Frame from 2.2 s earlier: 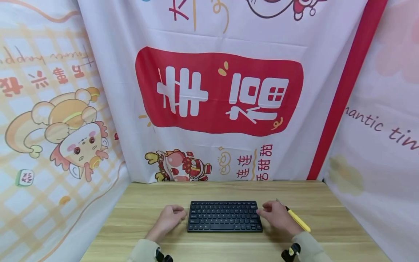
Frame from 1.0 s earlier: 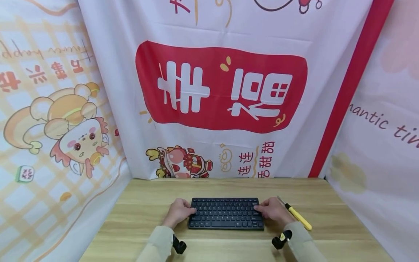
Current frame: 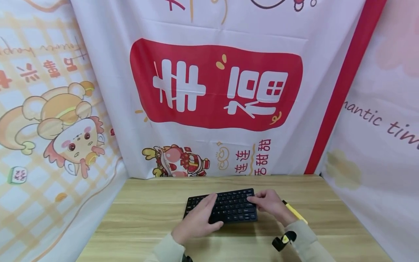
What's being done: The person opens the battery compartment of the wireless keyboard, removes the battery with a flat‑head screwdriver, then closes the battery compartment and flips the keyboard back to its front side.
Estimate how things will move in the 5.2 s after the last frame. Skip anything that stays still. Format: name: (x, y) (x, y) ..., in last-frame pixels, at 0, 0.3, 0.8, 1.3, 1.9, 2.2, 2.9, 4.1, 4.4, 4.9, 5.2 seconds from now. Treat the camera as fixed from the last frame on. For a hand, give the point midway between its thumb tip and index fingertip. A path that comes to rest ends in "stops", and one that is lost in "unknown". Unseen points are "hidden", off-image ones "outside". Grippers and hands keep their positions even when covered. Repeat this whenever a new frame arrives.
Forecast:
black wireless keyboard: (221, 207) (219, 209) (218, 209) (214, 202) (202, 177) (196, 188) (210, 197) (226, 216) stops
small black battery cover: hidden hidden hidden hidden hidden hidden (240, 190) (246, 202) stops
left hand: (217, 207) (230, 210) (230, 210) (221, 199) (199, 169) (185, 176) (180, 186) (191, 217) (190, 220) (190, 218) (189, 209)
right hand: (247, 199) (246, 200) (245, 200) (243, 188) (234, 196) (228, 204) (238, 199) (256, 213) (256, 214) (254, 214) (250, 201)

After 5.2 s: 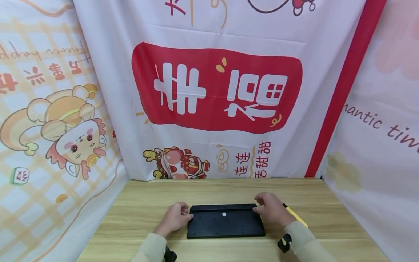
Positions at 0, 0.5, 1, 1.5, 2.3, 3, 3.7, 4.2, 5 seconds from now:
small black battery cover: (245, 207) (245, 207) (245, 207) (243, 206) (244, 206) (243, 206) (244, 206) (244, 196) (243, 198)
right hand: (250, 204) (242, 205) (243, 207) (243, 207) (243, 206) (243, 206) (244, 205) (243, 196) (242, 197)

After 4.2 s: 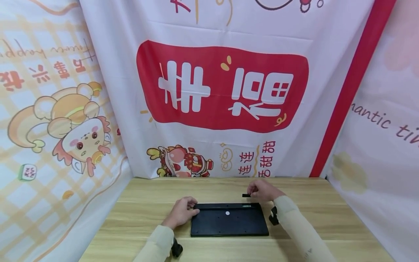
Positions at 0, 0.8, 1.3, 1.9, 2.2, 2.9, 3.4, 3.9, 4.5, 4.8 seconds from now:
yellow-handled screwdriver: (300, 216) (300, 216) (300, 216) (300, 216) (297, 213) (296, 212) (294, 212) (290, 208) (279, 204) (272, 203)
right hand: (247, 195) (245, 196) (253, 189) (287, 199) (292, 208) (290, 215) (289, 214) (287, 211) (274, 207) (267, 204)

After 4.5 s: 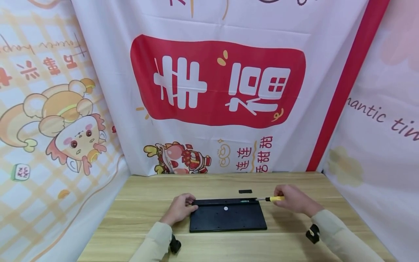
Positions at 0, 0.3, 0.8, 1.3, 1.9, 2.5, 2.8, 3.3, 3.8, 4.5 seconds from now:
yellow-handled screwdriver: (276, 199) (268, 197) (264, 195) (256, 192) (258, 192) (268, 194) (270, 197) (272, 198) (290, 195) (291, 206)
right hand: (271, 201) (264, 199) (259, 197) (256, 193) (257, 192) (264, 195) (264, 196) (267, 198) (284, 197) (286, 207)

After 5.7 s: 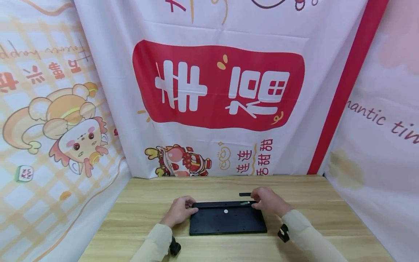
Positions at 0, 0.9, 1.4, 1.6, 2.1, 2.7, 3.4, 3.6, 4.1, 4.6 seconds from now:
small green battery: (245, 204) (244, 204) (244, 203) (246, 200) (247, 189) (245, 190) stops
right hand: (249, 202) (244, 204) (246, 203) (247, 199) (247, 189) (245, 190) (246, 189) (247, 191) (247, 193) (246, 195)

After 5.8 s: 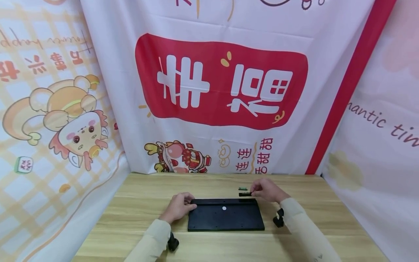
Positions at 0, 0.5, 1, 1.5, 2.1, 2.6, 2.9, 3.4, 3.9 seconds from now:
right hand: (249, 194) (248, 198) (248, 199) (242, 197) (240, 199) (242, 198) (242, 198) (242, 198) (240, 202)

